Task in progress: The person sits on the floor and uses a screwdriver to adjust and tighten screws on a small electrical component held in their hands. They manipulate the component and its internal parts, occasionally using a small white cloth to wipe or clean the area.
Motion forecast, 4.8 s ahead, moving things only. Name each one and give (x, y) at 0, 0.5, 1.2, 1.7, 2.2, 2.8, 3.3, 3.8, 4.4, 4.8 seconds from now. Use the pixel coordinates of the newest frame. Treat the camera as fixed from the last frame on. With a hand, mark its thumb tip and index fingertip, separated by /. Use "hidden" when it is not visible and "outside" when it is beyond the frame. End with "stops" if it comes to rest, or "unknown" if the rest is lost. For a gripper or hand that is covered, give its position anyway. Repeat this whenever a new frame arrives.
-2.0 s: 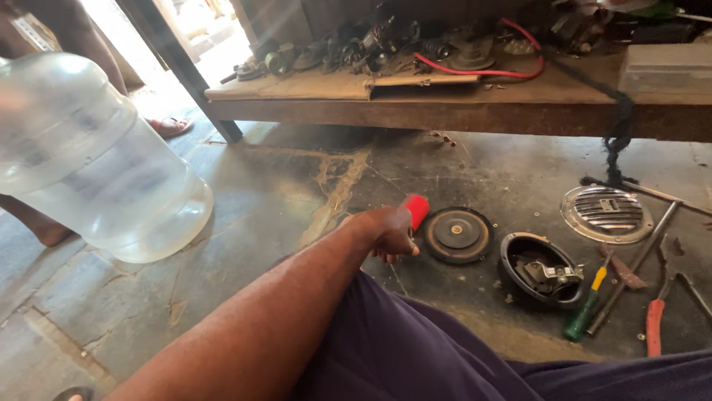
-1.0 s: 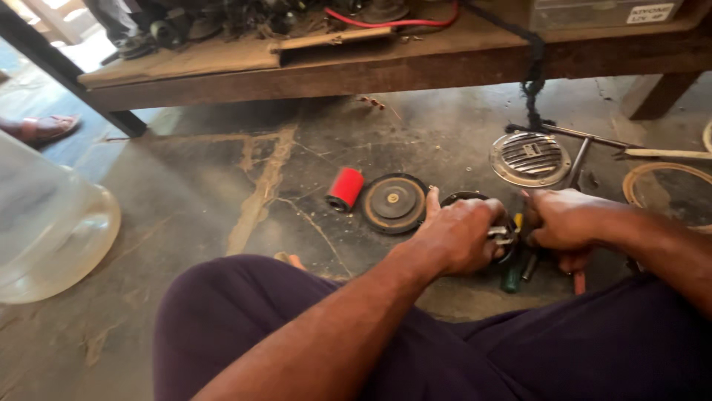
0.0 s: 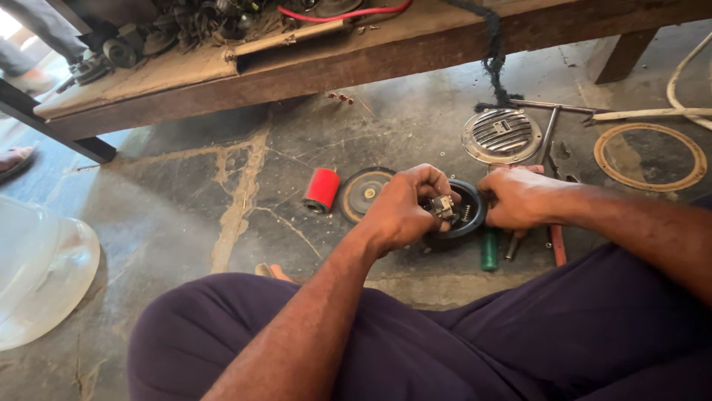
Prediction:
green and yellow screwdriver: (489, 239) (514, 188) (477, 181) (470, 190) (466, 192) (471, 192) (479, 188) (484, 216) (472, 225) (473, 223)
left hand: (445, 227)/(447, 196) (441, 217)/(443, 183) (451, 205)/(453, 183) (445, 209)/(449, 191) (445, 206)/(443, 189) (443, 207)/(445, 193) (447, 206)/(437, 187) (452, 204)/(429, 191) (452, 209)/(429, 195) (452, 211)/(430, 198)
right hand: (489, 218)/(487, 208) (495, 164)/(504, 151) (459, 201)/(464, 188) (460, 206)/(456, 193) (460, 209)/(474, 204) (458, 210)/(470, 202) (459, 198)/(465, 195) (483, 228)/(483, 204) (469, 225)/(484, 262) (478, 226)/(470, 242)

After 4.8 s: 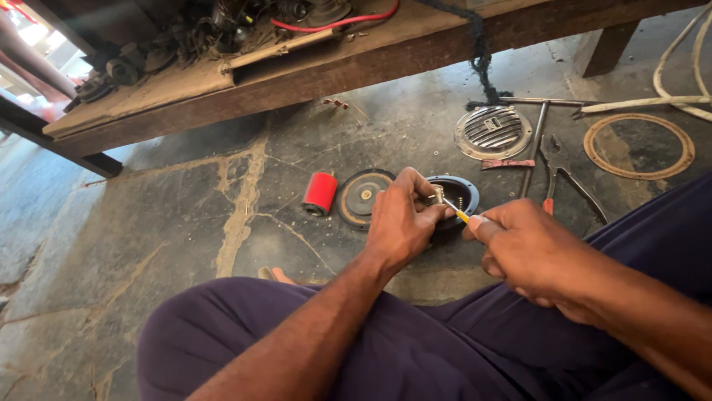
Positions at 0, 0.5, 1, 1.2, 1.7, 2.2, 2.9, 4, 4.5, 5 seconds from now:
black round horn housing: (452, 200) (451, 205) (449, 201) (448, 204) (442, 205) (440, 209) (438, 209) (428, 212) (402, 194) (405, 204)
green and yellow screwdriver: (465, 218) (462, 217) (474, 215) (501, 175) (468, 190) (471, 182) (531, 163) stops
small metal contact breaker: (436, 196) (432, 198) (432, 199) (438, 195) (441, 206) (439, 199) (446, 193) (439, 217) (427, 216) (415, 215)
left hand: (449, 208)/(426, 197) (442, 210)/(424, 201) (451, 207)/(423, 185) (457, 209)/(422, 190) (454, 216)/(423, 202) (440, 212)/(429, 193) (441, 201)/(428, 198) (422, 204)/(407, 199) unknown
right hand: (474, 222)/(467, 238) (463, 226)/(472, 263) (482, 227)/(491, 247) (481, 193)/(492, 200) (453, 211)/(458, 212) (457, 192)/(467, 187) (443, 206)/(440, 185) (450, 216)/(446, 198) (408, 214)/(412, 200) (430, 228)/(431, 209)

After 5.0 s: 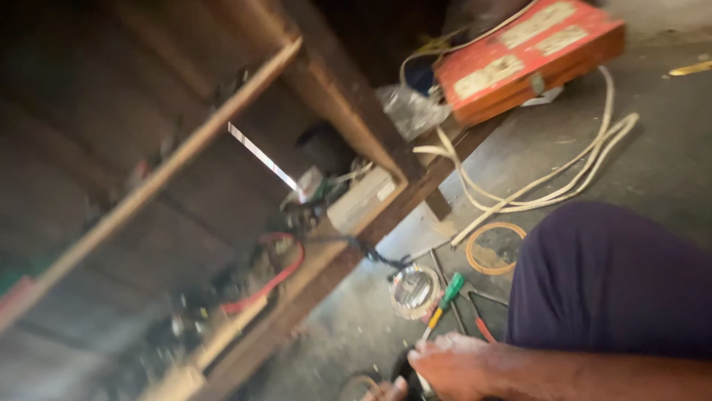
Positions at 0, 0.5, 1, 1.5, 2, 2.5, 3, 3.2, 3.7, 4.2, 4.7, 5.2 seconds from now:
black round horn housing: (412, 374) (455, 363) (449, 357) (440, 348) (454, 360) (452, 362) (448, 357) stops
small metal contact breaker: (424, 381) (455, 358) (448, 345) (441, 325) (444, 344) (441, 358) (437, 329) (437, 330) (436, 334) stops
left hand: (393, 369)/(394, 374) (428, 354)/(426, 353) (428, 354)/(426, 351) (435, 361)/(429, 349) (439, 366)/(438, 356) (437, 363)/(437, 356) (430, 355)/(431, 350) (427, 351)/(428, 346) (422, 343)/(425, 341) (422, 341)/(424, 342) (422, 340)/(427, 348) (425, 346)/(426, 354)
right hand: (444, 385)/(432, 365) (462, 345)/(451, 341) (448, 333)/(436, 329) (437, 311)/(426, 312) (441, 333)/(439, 322) (455, 375)/(440, 343) (443, 333)/(426, 314) (444, 330)/(426, 312) (439, 337)/(424, 318) (443, 334)/(420, 317) (441, 344)/(425, 326) (442, 346)/(428, 322)

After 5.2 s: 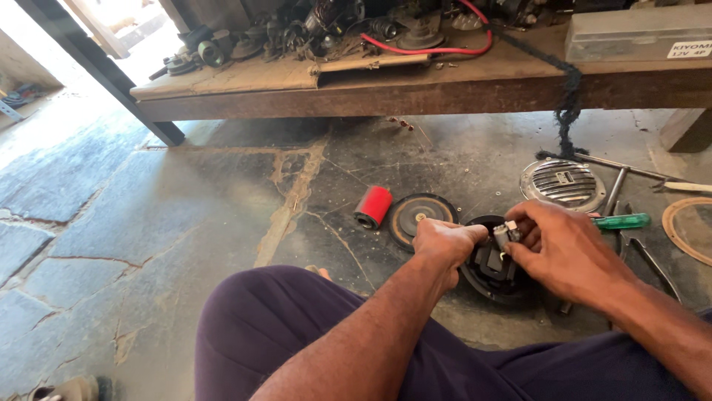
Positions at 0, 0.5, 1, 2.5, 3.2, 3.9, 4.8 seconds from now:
black round horn housing: (498, 260) (510, 258) (513, 251) (509, 253) (505, 257) (513, 256) (514, 263)
small metal contact breaker: (505, 235) (516, 220) (514, 218) (504, 233) (496, 230) (508, 230) (504, 235)
left hand: (485, 232)/(477, 236) (491, 240)/(487, 226) (498, 234)/(495, 219) (492, 239)/(495, 218) (487, 238)/(493, 213) (494, 235)/(501, 214) (496, 241)/(514, 220)
right hand: (506, 246)/(512, 220) (513, 234)/(524, 210) (524, 231)/(523, 210) (515, 246)/(513, 221) (511, 237)/(507, 222) (560, 189)/(581, 120) (510, 239)/(515, 226)

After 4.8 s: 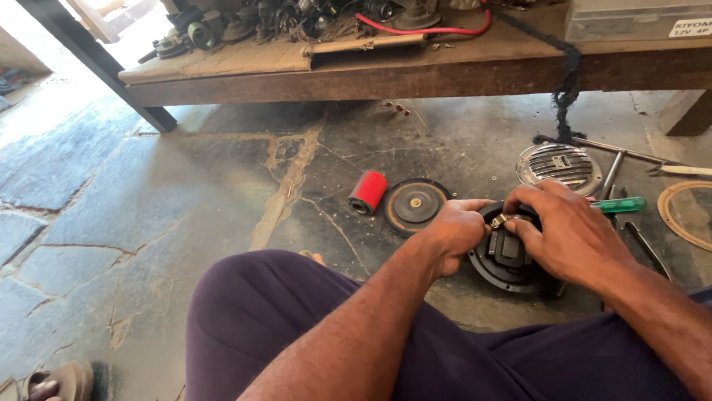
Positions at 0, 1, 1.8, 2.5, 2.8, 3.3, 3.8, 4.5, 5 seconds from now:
left hand: (491, 227)/(510, 207) (485, 220)/(494, 204) (490, 215)/(488, 201) (500, 220)/(500, 205) (496, 221)/(497, 204) (491, 227)/(496, 206) (499, 224)/(492, 207) (494, 227)/(496, 208) (494, 223)/(503, 210)
right hand: (506, 225)/(510, 211) (503, 213)/(523, 191) (510, 214)/(516, 208) (515, 213)/(519, 207) (503, 222)/(519, 191) (507, 223)/(511, 208) (512, 226)/(522, 207) (509, 230)/(515, 213) (507, 229)/(517, 213)

